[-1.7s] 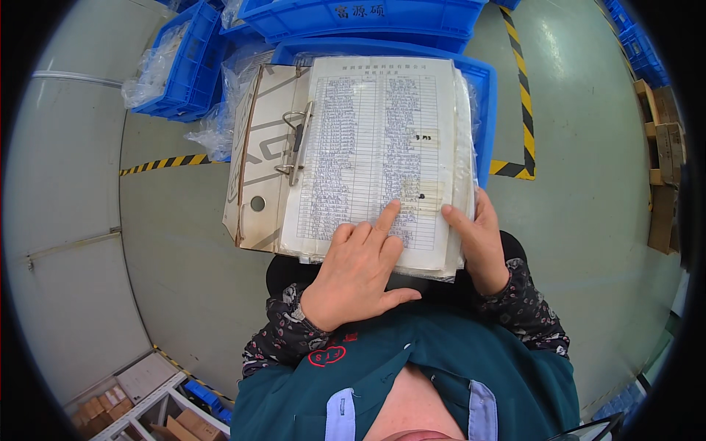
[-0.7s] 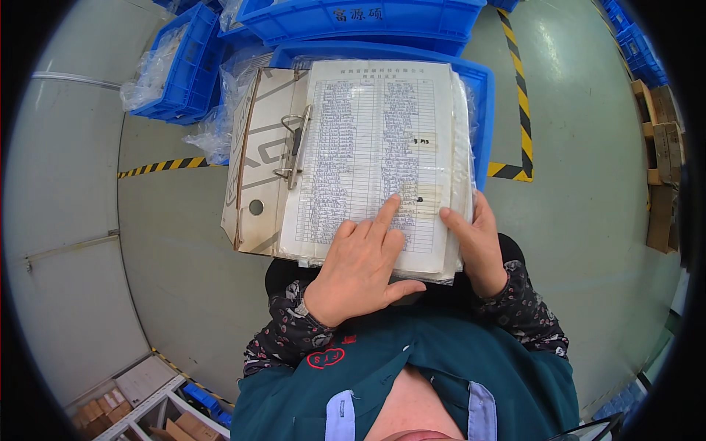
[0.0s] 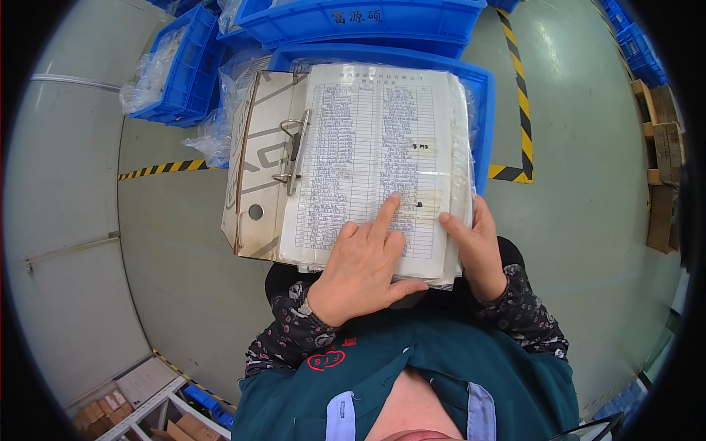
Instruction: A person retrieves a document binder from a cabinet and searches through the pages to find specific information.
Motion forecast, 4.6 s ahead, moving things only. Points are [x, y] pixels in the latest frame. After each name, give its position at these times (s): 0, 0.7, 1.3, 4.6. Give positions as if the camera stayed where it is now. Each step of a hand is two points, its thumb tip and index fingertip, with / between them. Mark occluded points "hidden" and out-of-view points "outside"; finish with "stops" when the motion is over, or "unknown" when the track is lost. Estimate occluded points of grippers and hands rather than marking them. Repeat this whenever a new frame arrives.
left hand: [416, 286]/[391, 247] [416, 283]/[392, 243] [414, 275]/[388, 235] [414, 252]/[388, 214]

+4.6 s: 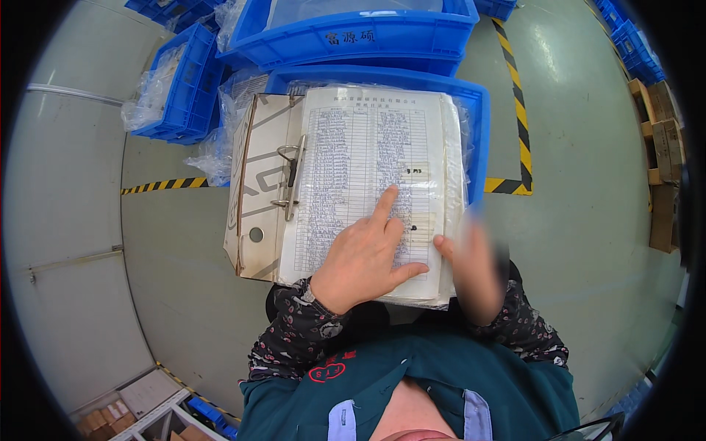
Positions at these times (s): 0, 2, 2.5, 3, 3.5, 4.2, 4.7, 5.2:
left hand: [416, 268]/[391, 233] [414, 242]/[384, 222] unknown

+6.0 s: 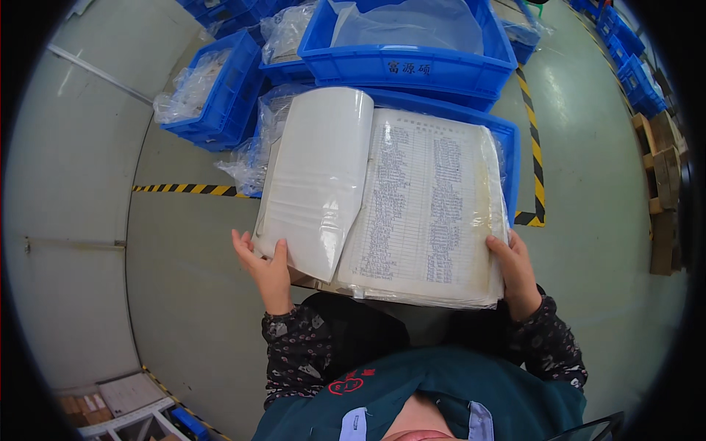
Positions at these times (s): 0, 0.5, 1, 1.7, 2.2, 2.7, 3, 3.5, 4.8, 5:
left hand: [276, 243]/[239, 231] [346, 263]/[336, 222] [374, 273]/[361, 232] [360, 254]/[359, 215] [364, 184]/[377, 167] [357, 184]/[373, 171] [355, 190]/[370, 177] [357, 201]/[370, 187] [352, 232]/[371, 217] [352, 232]/[372, 217]

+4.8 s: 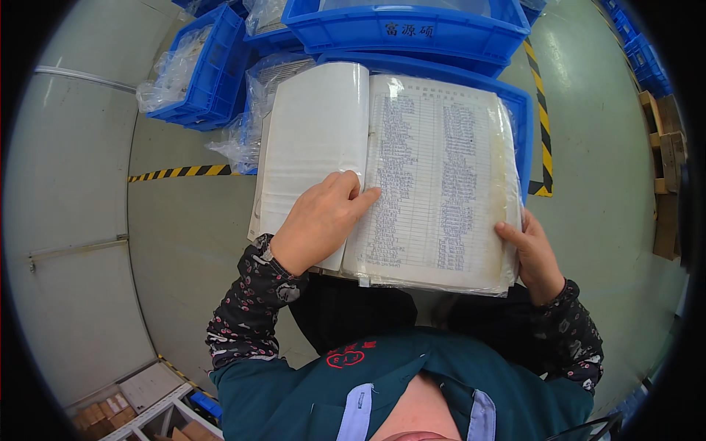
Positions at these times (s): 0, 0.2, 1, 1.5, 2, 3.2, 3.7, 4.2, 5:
left hand: [356, 211]/[375, 194] [356, 211]/[377, 194] [353, 212]/[379, 194] [350, 216]/[377, 198] [351, 221]/[374, 203] [345, 240]/[366, 222] [338, 257]/[367, 241] [341, 271]/[360, 260] [390, 308]/[437, 272]

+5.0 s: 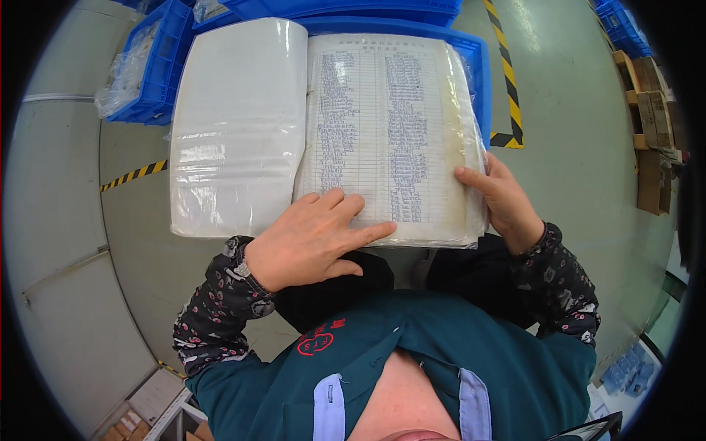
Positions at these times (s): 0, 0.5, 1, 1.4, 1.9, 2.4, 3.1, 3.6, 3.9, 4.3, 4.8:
ring binder with plastic-sleeved pages: [320, 135] [321, 132] [321, 134] [321, 134] [321, 136] [320, 135] [323, 131] [344, 126] [342, 126] [346, 128] [337, 126]
left hand: [352, 271]/[395, 227] [355, 268]/[393, 224] [357, 267]/[397, 224] [356, 267]/[402, 224] [362, 273]/[398, 225] [362, 277]/[375, 225] [375, 263]/[381, 216] [335, 151]/[349, 141] [345, 176]/[343, 154] [355, 177]/[348, 152] [358, 174]/[350, 151]
right hand: [456, 169]/[448, 151] [455, 170]/[446, 152] [454, 172]/[448, 153] [454, 171]/[447, 153] [453, 174]/[448, 155] [453, 172]/[447, 154] [456, 167]/[451, 147] [357, 292]/[360, 179] [362, 273]/[368, 174] [360, 239]/[400, 148] [406, 195]/[405, 146]

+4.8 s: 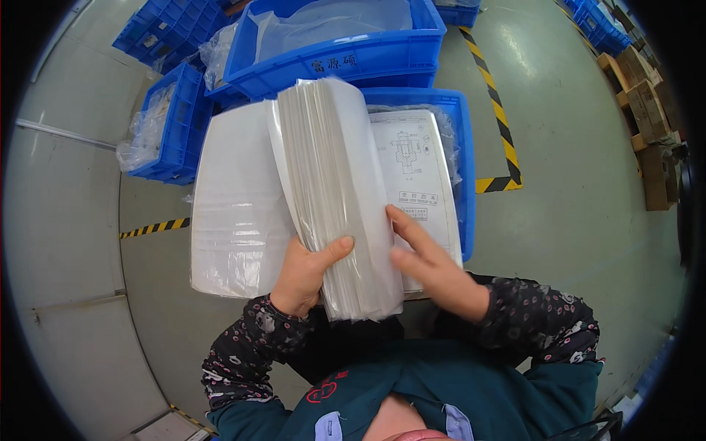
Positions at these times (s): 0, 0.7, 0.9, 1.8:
ring binder with plastic-sleeved pages: [330, 198] [334, 208] [330, 208] [342, 211]
left hand: [349, 240]/[345, 219] [258, 248]/[262, 225] [242, 250]/[245, 226] [245, 240]/[256, 222]
right hand: [389, 256]/[393, 210] [441, 224]/[430, 222] [443, 226]/[434, 222] [364, 338]/[326, 310]

